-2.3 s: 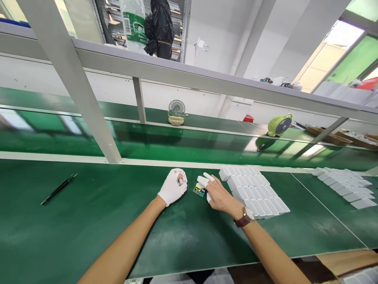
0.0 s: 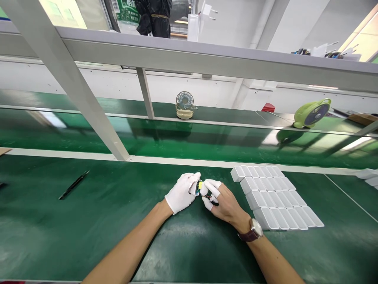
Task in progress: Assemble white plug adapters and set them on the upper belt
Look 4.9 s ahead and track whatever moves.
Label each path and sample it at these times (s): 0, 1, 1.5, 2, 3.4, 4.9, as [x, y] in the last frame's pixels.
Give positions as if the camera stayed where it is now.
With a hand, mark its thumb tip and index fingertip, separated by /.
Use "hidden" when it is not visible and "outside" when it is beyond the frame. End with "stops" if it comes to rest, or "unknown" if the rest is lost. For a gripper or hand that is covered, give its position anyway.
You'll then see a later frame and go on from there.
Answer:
circuit board with white plug cap: [201, 188] [206, 187] [200, 182] [200, 181] [195, 180] [193, 180]
left hand: [196, 190]/[201, 174] [201, 191]/[202, 180] [198, 186]/[199, 176] [198, 185]/[199, 175] [197, 189]/[194, 170] [194, 181]/[194, 172]
right hand: [208, 197]/[205, 182] [216, 190]/[210, 179] [207, 195]/[201, 186] [206, 195]/[201, 190] [201, 195]/[194, 187] [203, 193]/[198, 187]

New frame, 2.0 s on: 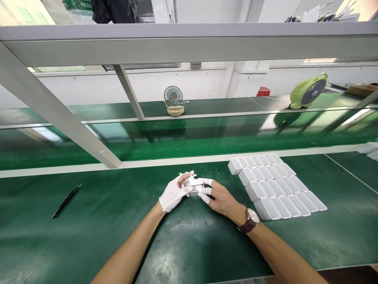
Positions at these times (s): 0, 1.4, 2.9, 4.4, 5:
white adapter shell: [196, 190] [189, 188] [192, 189] [196, 188] [196, 199]
left hand: [193, 186]/[194, 174] [192, 191]/[188, 170] [187, 183]/[187, 173] [201, 199]/[196, 173] [157, 174]/[155, 167]
right hand: [202, 195]/[196, 191] [197, 195]/[189, 189] [199, 194]/[193, 188] [202, 184]/[198, 182] [205, 199]/[205, 185]

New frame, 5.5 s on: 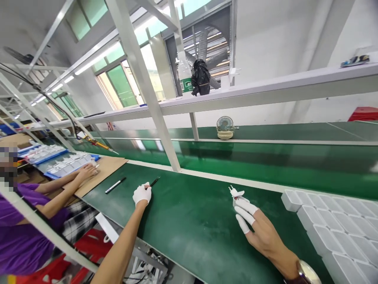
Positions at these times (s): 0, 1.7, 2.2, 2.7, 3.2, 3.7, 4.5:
white adapter shell: [237, 203] [231, 183] [214, 191] [220, 195] [225, 201] [227, 202] [227, 203]
circuit board with white plug cap: [236, 193] [222, 180] hidden hidden hidden [225, 190] [225, 191]
black tweezers: [152, 184] [256, 193] [248, 208] [252, 211] [252, 222] [250, 222] [251, 228]
left hand: [153, 186]/[152, 186] [223, 175]/[223, 178] [210, 179]/[215, 179] [218, 183]/[218, 186] [225, 187]/[229, 191] [228, 189]/[233, 195] [228, 190]/[232, 196]
right hand: [241, 218]/[234, 208] [262, 196]/[260, 188] [244, 207]/[240, 201] [244, 209]/[241, 203] [242, 214]/[238, 205] [241, 215]/[236, 206] [241, 222]/[235, 211]

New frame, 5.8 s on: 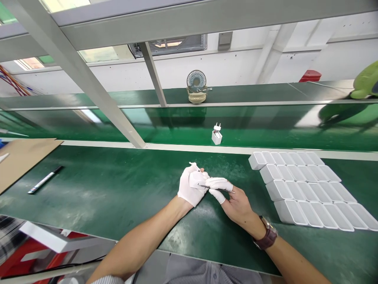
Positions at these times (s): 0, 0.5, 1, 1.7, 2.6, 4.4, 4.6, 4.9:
white adapter shell: [197, 180] [198, 182] [199, 181] [196, 179] [207, 176] [225, 164] [223, 166] [218, 170]
circuit board with white plug cap: [194, 167] [195, 168] [195, 168] [195, 168] [200, 170] [225, 156] [223, 158] [217, 163]
black tweezers: [217, 189] [217, 188] [214, 186] [226, 182] [242, 177] [233, 191] [192, 180] [148, 167]
left hand: [197, 165]/[201, 171] [198, 170]/[201, 172] [199, 170]/[201, 173] [193, 165]/[200, 170] [215, 186]/[204, 160] [227, 191]/[223, 189] unknown
right hand: [212, 193]/[209, 185] [212, 194]/[207, 186] [211, 191]/[208, 185] [222, 182]/[223, 178] [227, 174]/[225, 163] [231, 166]/[231, 161] [229, 169]/[230, 163] [223, 173]/[225, 167]

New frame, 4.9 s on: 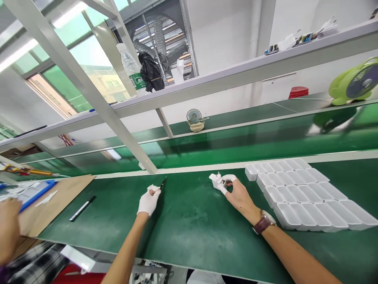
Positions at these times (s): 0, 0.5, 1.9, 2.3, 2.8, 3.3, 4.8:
white adapter shell: [216, 183] [215, 191] [216, 193] [215, 190] [215, 190] [216, 187] [211, 192]
circuit board with white plug cap: [215, 177] [214, 186] [215, 187] [214, 185] [214, 184] [215, 183] [212, 184]
black tweezers: [161, 186] [138, 199] [136, 193] stops
left hand: [159, 190]/[162, 192] [147, 198]/[142, 197] [136, 196]/[139, 193] [137, 194]/[139, 191] [143, 189]/[142, 186] [212, 190]/[215, 181] [205, 183]/[207, 179]
right hand: [221, 185]/[222, 180] [219, 192]/[219, 185] [221, 194]/[220, 186] [220, 190]/[219, 182] [219, 191]/[220, 186] [219, 190]/[218, 179] [218, 194]/[210, 190]

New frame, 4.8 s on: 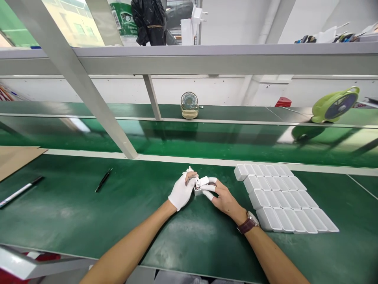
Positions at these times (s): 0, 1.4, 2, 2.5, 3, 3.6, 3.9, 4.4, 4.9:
white adapter shell: [200, 189] [203, 187] [203, 184] [202, 194] [201, 196] [207, 189] [205, 186] [189, 180] [192, 186]
circuit board with white plug cap: [202, 181] hidden [206, 172] [202, 184] [204, 188] [207, 182] [208, 178] [186, 171] [188, 174]
black tweezers: [104, 180] [104, 180] [104, 180] [104, 180] [106, 186] [185, 177] [225, 176] [219, 184] [217, 193]
left hand: [194, 179]/[197, 175] [206, 196]/[201, 176] [205, 198]/[204, 175] [155, 170]/[152, 161] [106, 189]/[105, 192] [197, 186]/[193, 179] [211, 197]/[203, 173] [188, 169]/[194, 174] [190, 172]/[197, 178]
right hand: [207, 192]/[200, 188] [208, 183]/[203, 183] [210, 185]/[208, 180] [210, 193]/[209, 187] [206, 206]/[202, 200] [211, 192]/[205, 187] [227, 177]/[219, 171] [216, 185]/[213, 180] [209, 195]/[208, 189]

